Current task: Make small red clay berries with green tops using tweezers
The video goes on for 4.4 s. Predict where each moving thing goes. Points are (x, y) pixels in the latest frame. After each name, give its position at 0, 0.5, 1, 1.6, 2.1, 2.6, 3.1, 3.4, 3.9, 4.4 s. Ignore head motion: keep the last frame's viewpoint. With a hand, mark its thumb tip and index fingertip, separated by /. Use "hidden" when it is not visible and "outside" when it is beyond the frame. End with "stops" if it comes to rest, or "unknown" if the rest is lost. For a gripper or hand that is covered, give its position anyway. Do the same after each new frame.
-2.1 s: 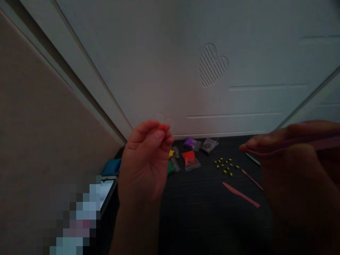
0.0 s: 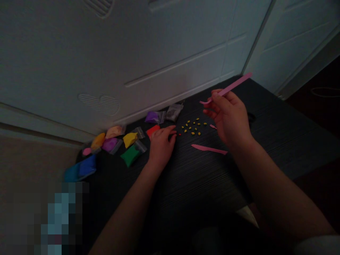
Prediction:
pink tweezers: (226, 91) (224, 92) (223, 92) (184, 124) (186, 147) (177, 143) stops
tiny red clay piece: (179, 135) (178, 132) (178, 131) (151, 148) (156, 154) (163, 158) (166, 159) stops
left hand: (175, 136)/(177, 126) (178, 134)/(179, 125) (178, 134)/(179, 125) (148, 150)/(145, 143) (152, 155)/(150, 146) (161, 160)/(158, 149) (163, 160)/(162, 150) stops
right hand: (215, 93)/(213, 94) (213, 94)/(212, 95) (213, 94)/(213, 95) (183, 134)/(180, 132) (189, 154)/(190, 153) (174, 156)/(171, 153) (169, 164)/(167, 161) stops

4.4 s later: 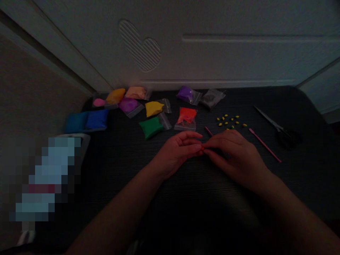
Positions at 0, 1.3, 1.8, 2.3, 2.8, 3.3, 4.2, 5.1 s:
tiny red clay piece: (203, 148) (211, 142) (206, 145) (201, 147) (198, 150) (198, 147) hidden (208, 139)
left hand: (201, 148)/(201, 137) (201, 147)/(200, 137) (183, 131)/(182, 123) stops
right hand: (210, 153)/(204, 149) (216, 146)/(212, 143) (210, 149)/(207, 149) (207, 149)/(208, 151) (202, 151)/(199, 151) (202, 148)/(199, 147) (202, 147)/(199, 146) (212, 140)/(208, 133)

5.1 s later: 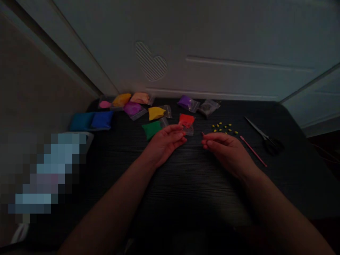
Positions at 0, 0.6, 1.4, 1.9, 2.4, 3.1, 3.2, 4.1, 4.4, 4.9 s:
tiny red clay piece: (204, 142) (195, 152) (196, 146) (197, 145) (196, 149) hidden hidden hidden hidden hidden
left hand: (183, 136)/(182, 128) (183, 135)/(184, 130) (182, 134)/(183, 130) (181, 136)/(183, 128) (179, 131)/(182, 126) (169, 121)/(173, 134) (170, 121)/(172, 135) (165, 129)/(158, 140) (172, 127)/(170, 137) (187, 139)/(185, 141)
right hand: (207, 144)/(204, 137) (196, 153)/(200, 152) (200, 149)/(194, 147) (202, 148)/(196, 141) (198, 151)/(196, 150) (200, 149)/(196, 145) (201, 148)/(197, 144) (187, 140)/(185, 137) (192, 131)/(189, 131) (189, 141)/(188, 142)

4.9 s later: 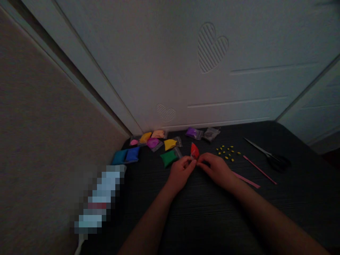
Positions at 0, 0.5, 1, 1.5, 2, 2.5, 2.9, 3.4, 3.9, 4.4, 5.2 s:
bag of red clay: (194, 152) (194, 154) (192, 154) (188, 157) (190, 156) (193, 154) (190, 158) (192, 160) (193, 161) stops
left hand: (196, 162)/(196, 164) (194, 163)/(193, 170) (196, 165)/(195, 169) (196, 165)/(195, 172) (196, 167)/(195, 174) (183, 154)/(184, 161) (188, 156)/(187, 163) (189, 157)/(189, 163) (192, 158)/(193, 163) (193, 158)/(195, 164) (194, 161)/(195, 165)
right hand: (199, 164)/(198, 165) (200, 163)/(198, 164) (198, 166)/(194, 166) (197, 164)/(196, 166) (197, 164)/(198, 166) (204, 157)/(206, 158) (202, 162)/(198, 161) (202, 164)/(196, 159) (200, 166)/(195, 162) (201, 163)/(195, 163) (203, 169)/(199, 166)

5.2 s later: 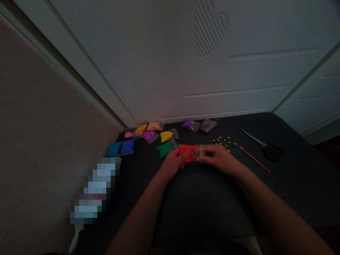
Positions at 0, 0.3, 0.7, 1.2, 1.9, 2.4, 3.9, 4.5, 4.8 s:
bag of red clay: (190, 153) (190, 153) (191, 152) (184, 147) (184, 147) (194, 138) stops
small red clay lump: hidden hidden hidden (203, 144) (208, 141) (205, 140) (186, 132) (209, 123) (225, 113)
left hand: (189, 152)/(190, 156) (190, 152)/(191, 156) (192, 153)/(193, 156) (183, 145)/(183, 152) (183, 145)/(183, 151) (174, 139)/(176, 141) (160, 111)/(177, 96) (156, 109)/(176, 97) (152, 107)/(168, 94)
right hand: (198, 160)/(194, 157) (196, 157)/(192, 156) (195, 156)/(193, 156) (204, 146)/(202, 146) (209, 141)/(207, 140) (206, 142)/(203, 142) (191, 137)/(179, 131) (209, 130)/(208, 114) (224, 119)/(216, 113)

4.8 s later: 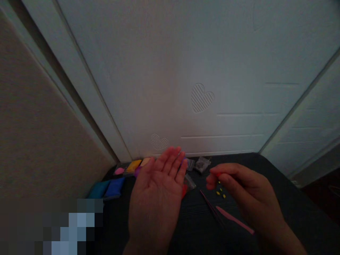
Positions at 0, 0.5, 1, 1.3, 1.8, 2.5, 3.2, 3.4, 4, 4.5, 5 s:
small red clay lump: (218, 174) (229, 184) (225, 179) (232, 192) (222, 194) (214, 188) (214, 193) (218, 198) (224, 198) (193, 176) (187, 171)
left hand: (155, 159)/(170, 147) (178, 170)/(191, 163) (179, 174)/(194, 167) (192, 177)/(205, 173) (215, 194)/(224, 189) (207, 197)/(214, 191) (203, 199)/(216, 190) (209, 206)/(221, 201) (220, 208)/(229, 210) (188, 173)/(192, 177) (187, 171)/(187, 164)
right hand: (217, 179)/(211, 174) (226, 188)/(226, 190) (231, 185)/(224, 179) (230, 197)/(230, 194) (224, 203)/(227, 197) (218, 200)/(209, 192) (216, 203)/(204, 202) (216, 201)/(204, 194) (217, 189)/(206, 182) (215, 188)/(206, 182) (217, 187)/(211, 182)

